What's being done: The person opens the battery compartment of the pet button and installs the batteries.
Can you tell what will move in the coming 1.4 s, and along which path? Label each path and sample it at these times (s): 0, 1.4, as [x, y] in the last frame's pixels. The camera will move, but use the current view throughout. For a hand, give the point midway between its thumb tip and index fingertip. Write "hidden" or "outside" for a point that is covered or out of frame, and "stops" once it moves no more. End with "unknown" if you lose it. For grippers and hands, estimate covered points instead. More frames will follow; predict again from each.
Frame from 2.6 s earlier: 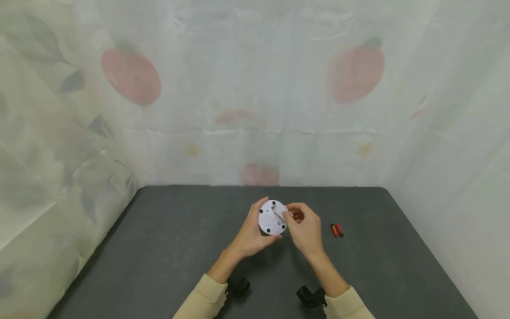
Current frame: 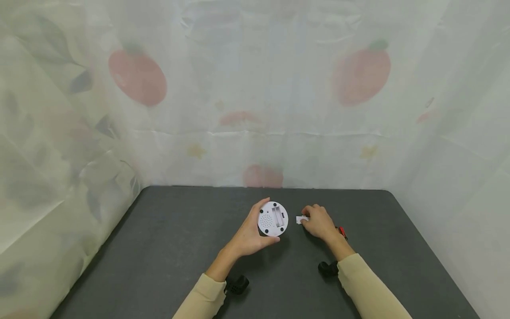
right hand: [297, 219] [328, 227]

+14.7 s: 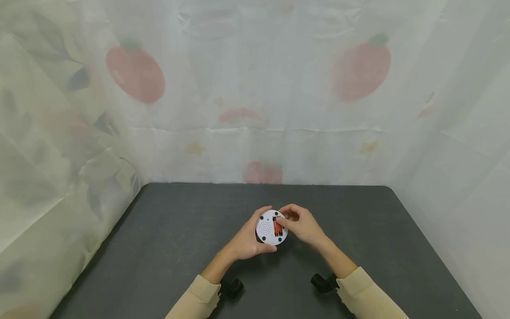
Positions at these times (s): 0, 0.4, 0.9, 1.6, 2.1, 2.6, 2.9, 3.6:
right hand: [272, 219] [280, 217] [291, 213] [299, 212] [298, 215] [299, 217] [298, 218] [294, 219]

